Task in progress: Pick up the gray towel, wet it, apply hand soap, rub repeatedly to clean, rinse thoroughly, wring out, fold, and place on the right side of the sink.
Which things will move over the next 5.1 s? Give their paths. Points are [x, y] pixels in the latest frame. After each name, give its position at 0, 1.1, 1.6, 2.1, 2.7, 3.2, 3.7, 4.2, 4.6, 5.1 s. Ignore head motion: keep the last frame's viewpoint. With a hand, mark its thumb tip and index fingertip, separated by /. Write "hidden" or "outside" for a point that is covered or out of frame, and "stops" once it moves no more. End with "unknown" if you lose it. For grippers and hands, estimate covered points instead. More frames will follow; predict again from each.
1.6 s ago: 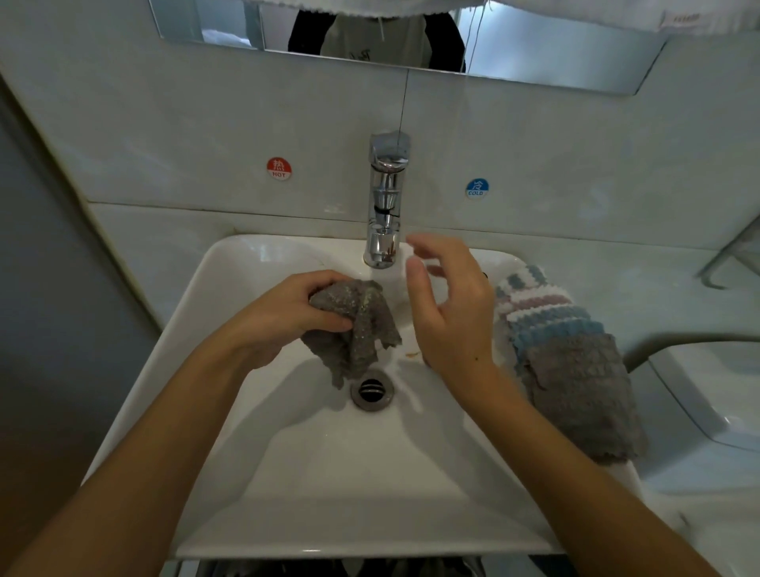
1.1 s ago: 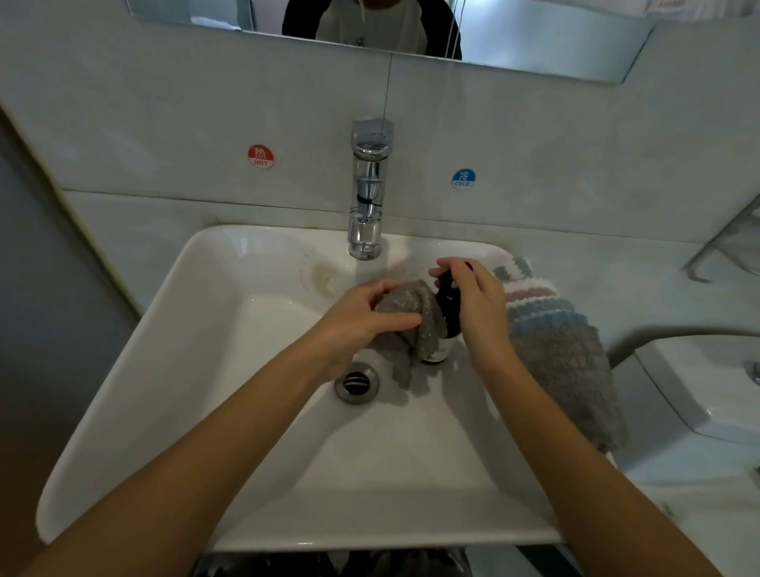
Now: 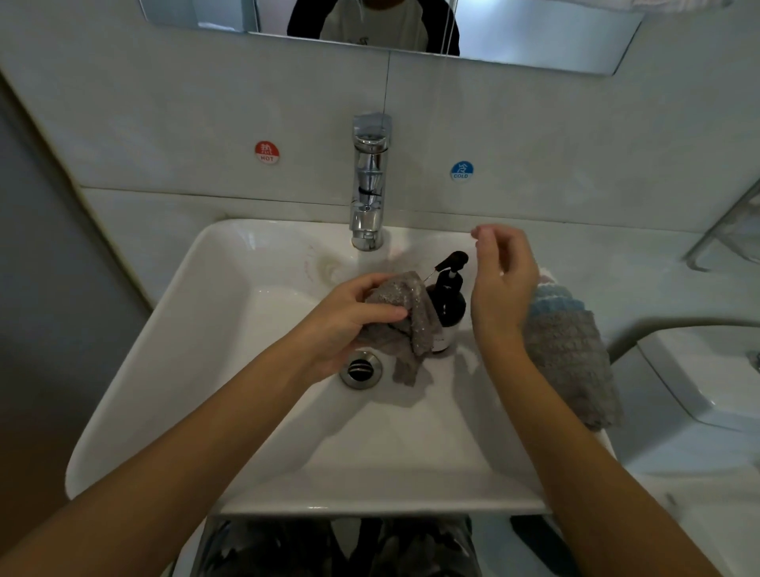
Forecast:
gray towel: [404, 321] [358, 322] [354, 291] [358, 320] [370, 316] [346, 315] [343, 299] [351, 281] [345, 286] [351, 277]
left hand: [404, 315]/[411, 285] [343, 283]/[353, 275] [348, 242]/[350, 271] [348, 265]/[351, 290] [365, 266]/[367, 292] [344, 244]/[345, 269] [326, 237]/[330, 236] [335, 277]/[348, 255] [331, 252]/[363, 264] [327, 247]/[329, 247]
right hand: [483, 228]/[473, 228] [377, 275]/[376, 273] [370, 246]/[366, 274] [367, 264]/[361, 290] [375, 255]/[368, 278] [358, 268]/[348, 295] [350, 269]/[342, 295] [365, 255]/[372, 246] [361, 256]/[359, 263] [371, 251]/[372, 263]

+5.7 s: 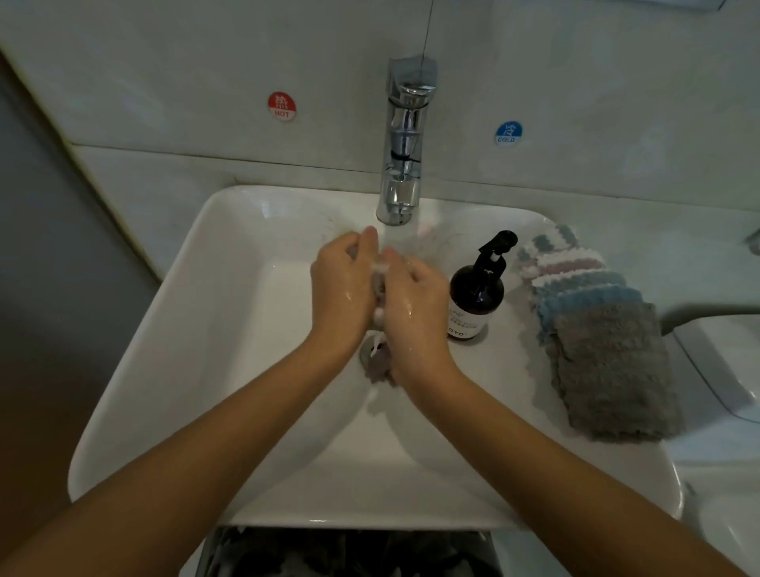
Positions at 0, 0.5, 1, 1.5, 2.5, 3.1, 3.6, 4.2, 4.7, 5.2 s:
gray towel: [379, 297] [406, 284] [389, 289] [381, 294] [374, 276] [368, 256] [391, 279] [400, 306] [365, 291] [384, 250]
left hand: [371, 226]/[377, 268] [392, 239]/[404, 277] [380, 240]/[387, 277] [375, 238]/[384, 274] [356, 230]/[346, 224] [357, 253]/[361, 242] [383, 228]/[383, 244] [394, 253]/[396, 290] [357, 218]/[367, 255] [390, 234]/[405, 259]
right hand: [387, 251]/[372, 281] [404, 234]/[389, 263] [385, 262]/[369, 284] [384, 253]/[365, 277] [388, 259]/[394, 272] [405, 269]/[397, 259] [393, 243]/[402, 270] [406, 237]/[401, 260] [378, 247]/[363, 287] [412, 229]/[396, 264]

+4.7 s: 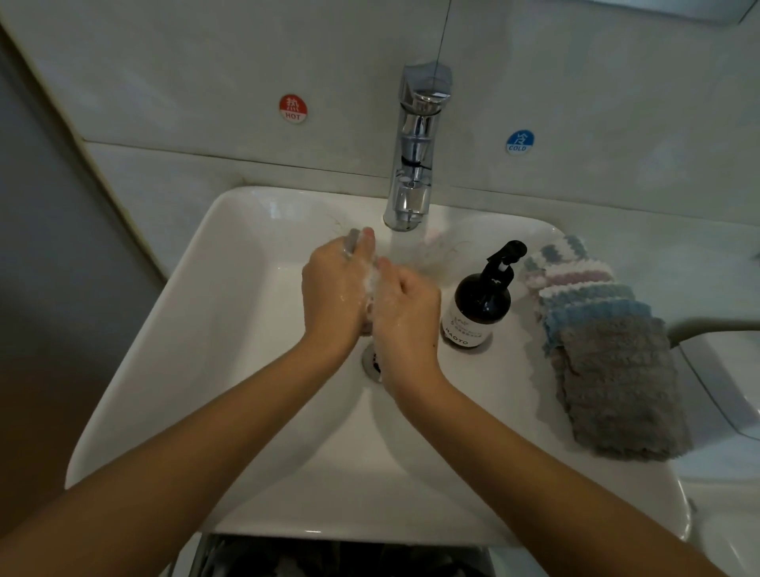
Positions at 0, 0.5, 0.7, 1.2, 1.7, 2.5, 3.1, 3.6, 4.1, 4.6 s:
gray towel: [369, 297] [390, 256] [373, 286] [395, 278] [395, 285] [380, 288] [395, 289] [399, 288] [406, 284] [393, 308]
left hand: [363, 223]/[373, 261] [397, 241]/[411, 267] [366, 229]/[377, 265] [387, 237]/[407, 271] [382, 238]/[401, 272] [366, 232]/[375, 257] [390, 240]/[387, 266] [390, 235]/[392, 259] [395, 235]/[389, 275] [386, 237]/[403, 264]
right hand: [384, 253]/[368, 294] [419, 236]/[401, 270] [380, 253]/[370, 302] [409, 231]/[394, 268] [396, 252]/[385, 280] [402, 254]/[393, 273] [421, 108]/[438, 73] [409, 79]/[419, 68] [419, 38]/[425, 42] [401, 263]/[390, 254]

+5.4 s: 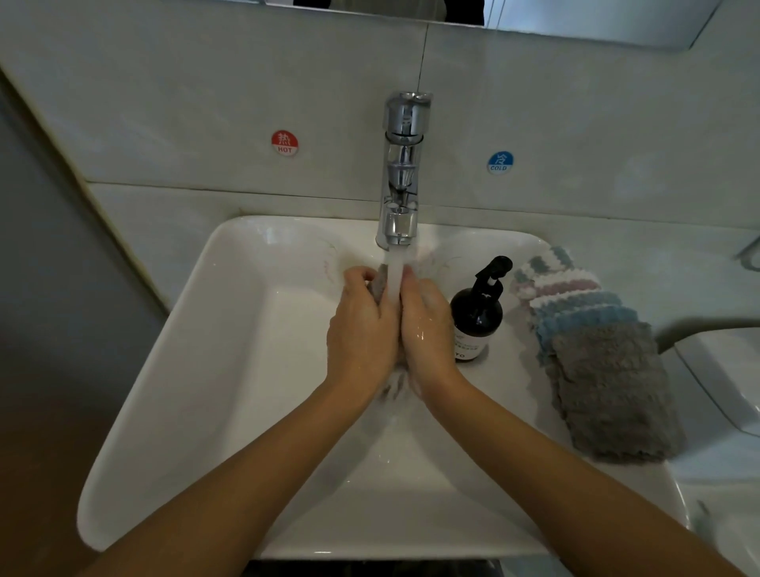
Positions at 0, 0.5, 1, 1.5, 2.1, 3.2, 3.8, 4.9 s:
gray towel: [382, 288] [391, 309] [400, 296] [394, 309] [392, 315] [374, 345] [396, 315] [374, 307]
left hand: [398, 265]/[387, 278] [391, 271]/[393, 291] [396, 286]/[386, 268] [381, 270]/[384, 274] [378, 270]/[404, 307] [356, 276]/[365, 277] [370, 280]/[369, 279] [365, 277]/[363, 268]
right hand: [402, 263]/[382, 287] [402, 273]/[389, 286] [414, 274]/[418, 258] [403, 271]/[396, 278] [391, 280]/[373, 304] [365, 289]/[369, 301] [406, 274]/[399, 279] [377, 274]/[374, 297]

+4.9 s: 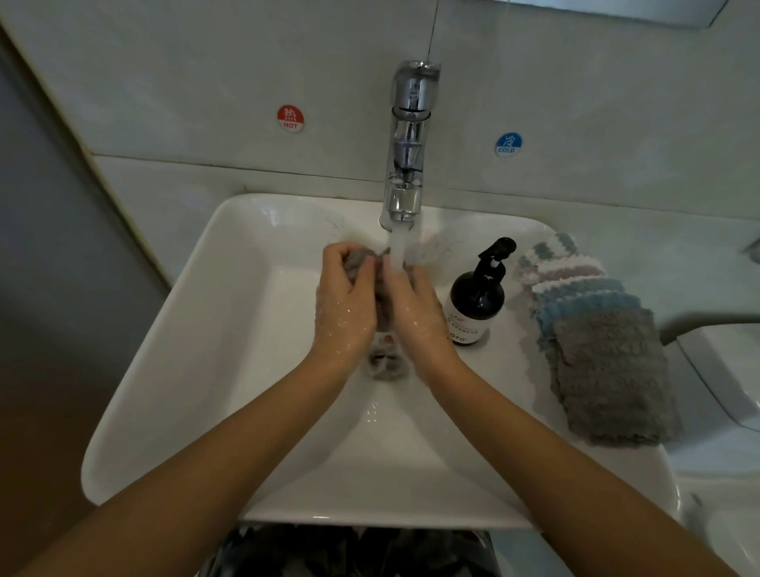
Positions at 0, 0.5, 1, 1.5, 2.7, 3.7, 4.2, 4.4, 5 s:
gray towel: [376, 285] [398, 287] [392, 289] [395, 312] [386, 279] [378, 279] [381, 296] [389, 294] [378, 291]
left hand: [368, 255]/[366, 246] [397, 289]/[378, 247] [390, 266]/[385, 253] [386, 252]/[401, 291] [376, 258]/[377, 255] [394, 262]/[386, 266] [365, 242]/[374, 282] [385, 256]/[383, 272] [364, 264]/[377, 257]
right hand: [379, 251]/[376, 276] [415, 284]/[414, 255] [401, 265]/[411, 251] [393, 260]/[383, 283] [385, 263]/[382, 264] [402, 259]/[386, 273] [371, 269]/[380, 259] [405, 258]/[393, 257] [380, 256]/[375, 268]

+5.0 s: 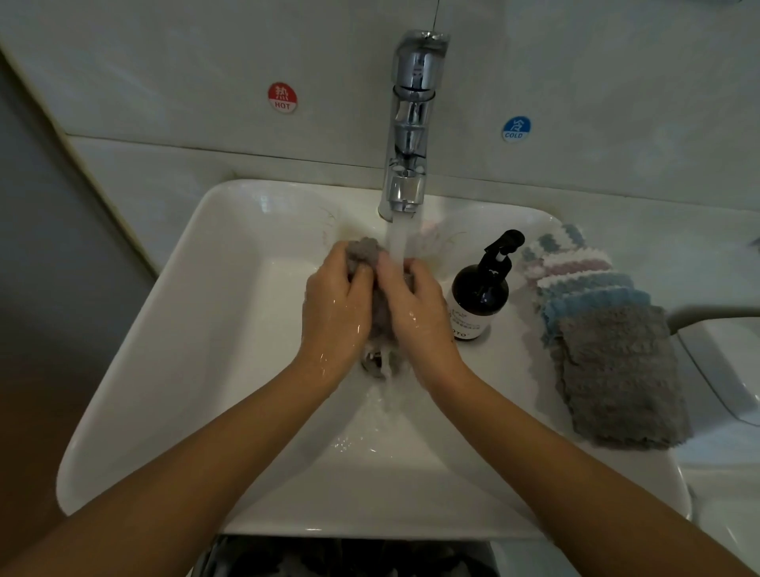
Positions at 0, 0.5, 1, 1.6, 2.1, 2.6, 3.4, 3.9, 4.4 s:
gray towel: [376, 285] [384, 276] [405, 276] [392, 325] [397, 280] [407, 268] [377, 271] [394, 339] [369, 270]
left hand: [361, 257]/[375, 250] [405, 266]/[379, 234] [377, 247]/[393, 267] [378, 247]/[404, 282] [394, 283]/[380, 236] [389, 246]/[399, 272] [389, 249]/[390, 265] [377, 249]/[399, 293] [375, 268]/[384, 258]
right hand: [379, 249]/[373, 261] [405, 251]/[381, 260] [431, 251]/[426, 238] [397, 257]/[376, 284] [414, 230]/[392, 257] [420, 250]/[424, 244] [396, 250]/[373, 271] [392, 263]/[378, 275] [373, 245]/[371, 265]

